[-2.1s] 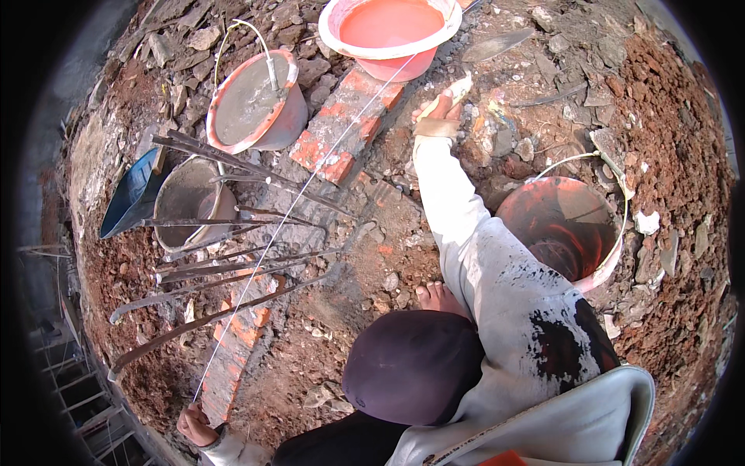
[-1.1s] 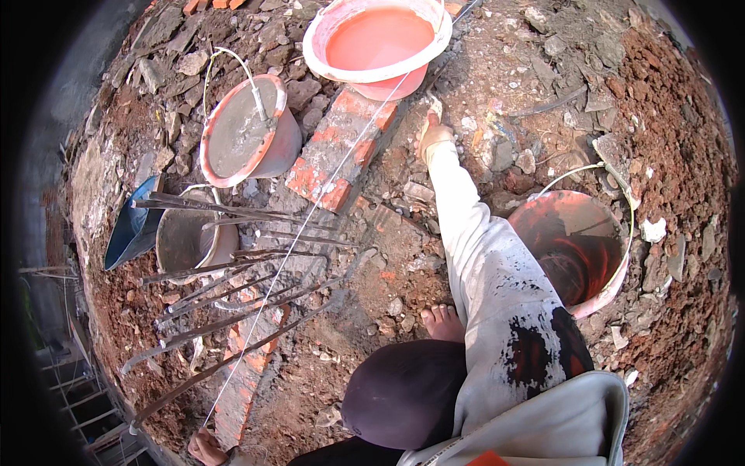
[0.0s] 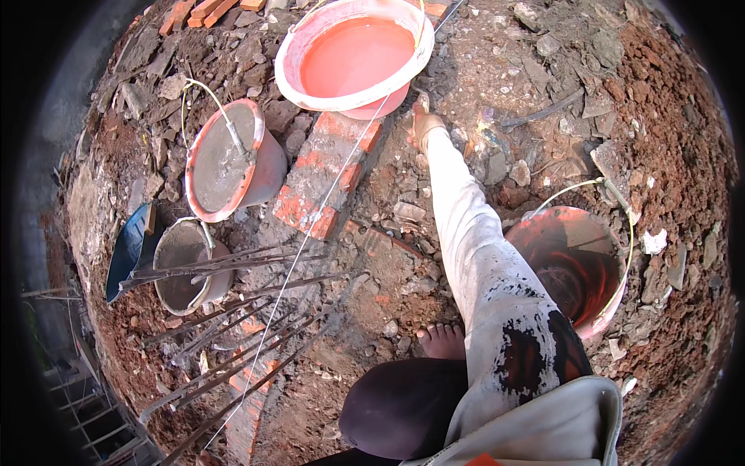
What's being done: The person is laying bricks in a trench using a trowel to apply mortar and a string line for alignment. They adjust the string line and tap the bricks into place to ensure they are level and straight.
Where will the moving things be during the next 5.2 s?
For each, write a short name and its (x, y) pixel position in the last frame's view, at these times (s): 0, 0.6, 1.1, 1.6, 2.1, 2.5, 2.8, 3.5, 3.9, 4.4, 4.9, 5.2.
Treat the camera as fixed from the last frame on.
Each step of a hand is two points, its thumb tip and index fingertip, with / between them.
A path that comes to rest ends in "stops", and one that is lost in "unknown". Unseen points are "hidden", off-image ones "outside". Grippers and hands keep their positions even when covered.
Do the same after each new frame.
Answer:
metal trowel with pale handle: (419, 90) (442, 71) (423, 116) (422, 120) (411, 126) (416, 122) (406, 116) (441, 96) (424, 103) (393, 140) (411, 111) (412, 166)
white string line: (298, 255) (295, 263) (298, 257) (288, 278) (286, 284) (287, 292) (285, 295) (290, 289) (288, 287) (277, 279) (277, 285) (284, 300)
left hand: (200, 448)/(205, 450) (207, 464)/(211, 465) (208, 458)/(209, 458) outside (215, 465)/outside outside outside (217, 464)/outside (213, 463)/outside (208, 463)/outside outside outside
right hand: (414, 106)/(413, 125) (427, 104)/(415, 109) (423, 136)/(421, 152) (416, 156)/(409, 163) (407, 175)/(414, 183) (405, 175)/(421, 179) (406, 165)/(409, 176) (423, 140)/(425, 145) (410, 148)/(425, 154) (400, 161)/(397, 179) (393, 162)/(399, 167) (414, 202)/(408, 214)

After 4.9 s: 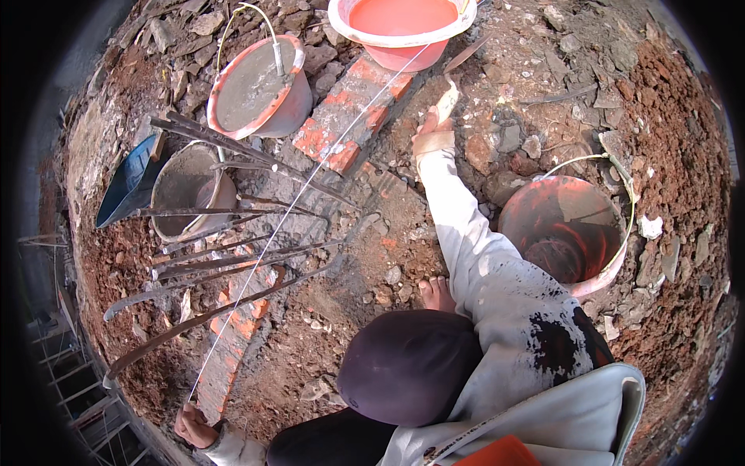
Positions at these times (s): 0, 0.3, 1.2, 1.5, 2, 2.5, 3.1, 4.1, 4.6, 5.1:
metal trowel with pale handle: (451, 72) (440, 120) (422, 170) (455, 140) (465, 122) (461, 130) hidden (462, 197) (439, 181) (441, 176)
white string line: (290, 210) (296, 223) (295, 231) (306, 240) (315, 198) (342, 182) (390, 182) (365, 223) (341, 250) (306, 292)
left hand: (181, 407)/(196, 425) (182, 413)/(197, 431) (193, 408)/(205, 424) (197, 415)/(209, 433) (189, 418)/(203, 433) (203, 406)/(215, 421) (274, 354)/(276, 359) (289, 327)/(290, 334) (278, 338)/(282, 338) (268, 356)/(276, 362)
right hand: (426, 113)/(428, 121) (441, 151)/(432, 164) (467, 164)/(467, 149) (490, 148)/(497, 139) (496, 131)/(508, 128) (494, 141)/(500, 133) (491, 147)/(493, 140) (506, 189)/(516, 180) (499, 186)/(511, 188) (464, 202)/(468, 209)

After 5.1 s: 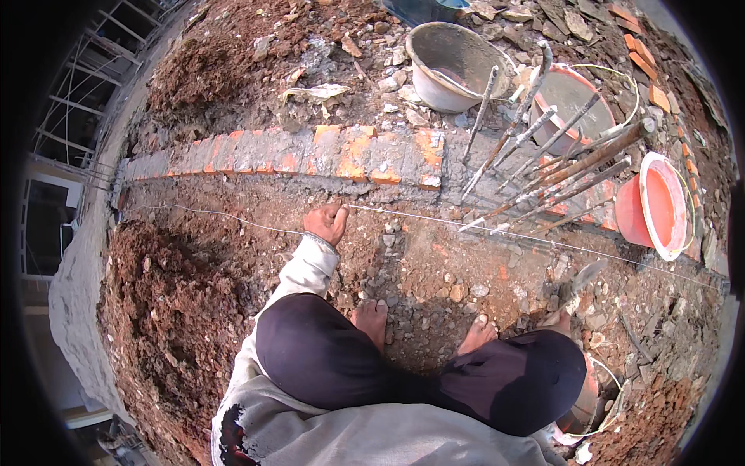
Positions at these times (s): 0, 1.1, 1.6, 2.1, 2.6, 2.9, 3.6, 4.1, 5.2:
metal trowel with pale handle: (579, 287) (588, 298) (566, 284) (599, 287) (598, 278) (598, 278) (598, 278) (595, 284) (529, 300)
white string line: (442, 221) (500, 224) (497, 220) (504, 225) (493, 224) (485, 224) (516, 225) (503, 224) (465, 218)
broken orange brick piece: hidden (557, 257) (557, 257) (557, 257) (541, 242) (553, 256) (558, 275) (615, 304) (615, 304)
left hand: (345, 208)/(338, 219) (327, 186)/(316, 200) (324, 183)/(319, 190) (335, 186)/(318, 204) (334, 185)/(317, 204) (321, 188)/(307, 208) (323, 185)/(318, 197) (333, 183)/(322, 200) (327, 194)/(319, 210)
right hand: (558, 310)/(552, 316) (534, 302)/(530, 306) (531, 299)/(525, 304) (550, 274)/(562, 268) (536, 256)/(538, 247) (553, 248)/(555, 244) (566, 275)/(579, 276) (574, 288)/(579, 292) (549, 329)/(558, 316)

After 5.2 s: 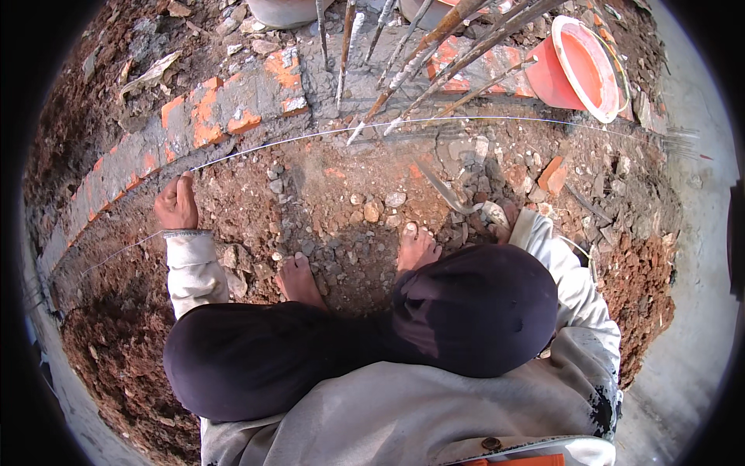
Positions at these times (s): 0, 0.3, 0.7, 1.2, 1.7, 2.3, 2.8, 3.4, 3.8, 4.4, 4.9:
metal trowel with pale handle: (456, 200) (429, 189) (427, 215) (482, 168) (482, 190) (466, 175) (479, 169) (422, 204) (487, 196) (475, 177) (510, 157)
white string line: (349, 129) (339, 127) (332, 128) (346, 121) (341, 124) (369, 154) (376, 153) (362, 143) (359, 145) (356, 125) (351, 71)
left hand: (185, 173)/(186, 195) (178, 174)/(176, 196) (178, 174)/(178, 194) (181, 167)/(180, 189) (184, 170)/(183, 193) (194, 197)/(188, 220) (228, 189)/(226, 202) (226, 175)/(221, 181) (225, 180)/(222, 184) (166, 170)/(166, 188) (72, 185)/(73, 214)
right hand: (491, 223)/(496, 205) (485, 195)/(487, 175) (481, 203)/(486, 183) (505, 187)/(509, 174) (496, 207)/(503, 196) (432, 213)/(438, 218) (456, 189)/(463, 192) (370, 252)/(375, 240) (356, 259)/(357, 248) (436, 191)/(440, 187) (432, 158)/(432, 162)

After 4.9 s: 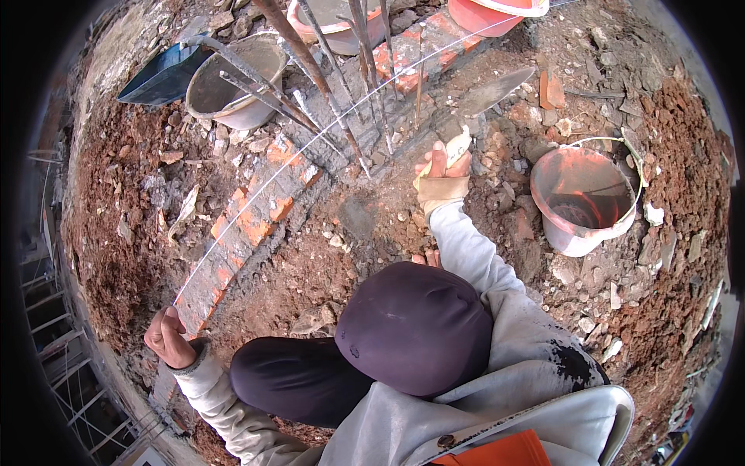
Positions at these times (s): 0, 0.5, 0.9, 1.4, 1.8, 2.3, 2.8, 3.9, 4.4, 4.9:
metal trowel with pale handle: (480, 107) (455, 121) (430, 145) (461, 114) (488, 117) (431, 144) (494, 129) (430, 143) (471, 125) (442, 147)
white string line: (326, 129) (338, 132) (336, 136) (326, 149) (333, 147) (340, 143) (329, 153) (335, 151) (327, 157) (337, 152)
left hand: (168, 310)/(177, 330) (176, 294)/(187, 316) (184, 295)/(191, 316) (190, 304)/(196, 325) (194, 301)/(198, 320) (192, 295)/(197, 313) (195, 299)/(198, 319) (198, 299)/(201, 318) stops
right hand: (433, 149)/(438, 152) (438, 151)/(440, 155) (434, 153)/(434, 158) (436, 143)/(435, 149) (436, 151)/(433, 157) (425, 161)/(424, 172) (447, 156)/(440, 163) (422, 166)/(424, 175) (451, 164)/(448, 164) (432, 166)/(430, 176)

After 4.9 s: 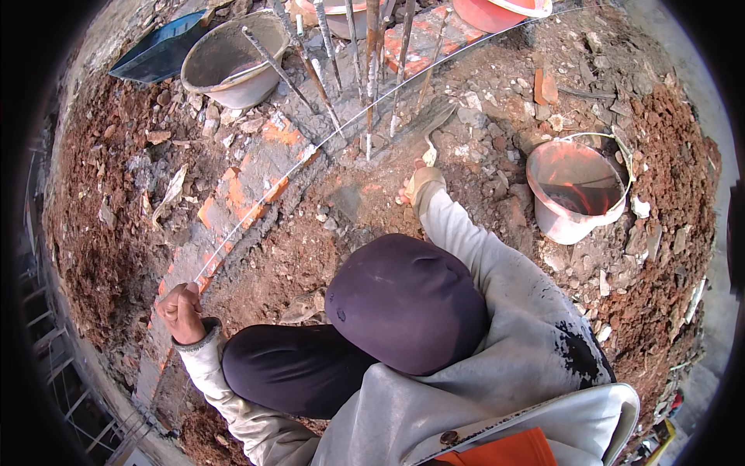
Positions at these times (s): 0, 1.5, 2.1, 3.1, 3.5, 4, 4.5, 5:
metal trowel with pale handle: (432, 133) (446, 108) (431, 119) (415, 204) (458, 137) (482, 115) (406, 192) (351, 174)
white string line: (334, 133) (324, 138) (331, 133) (314, 171) (324, 180) (325, 173) (312, 191) (286, 190)
left hand: (186, 293)/(192, 312) (187, 297)/(193, 317) (186, 297)/(193, 317) (212, 278)/(223, 291) (230, 279)/(242, 291) (237, 260)/(249, 273) (231, 263)/(237, 278) (202, 262)/(212, 277)
right hand: (422, 151)/(420, 162) (422, 142)/(420, 152) (424, 140)/(420, 150) (469, 200)/(469, 186) (489, 157)/(484, 139) (494, 204)/(497, 184) (451, 198)/(445, 176) (400, 189)/(390, 174)

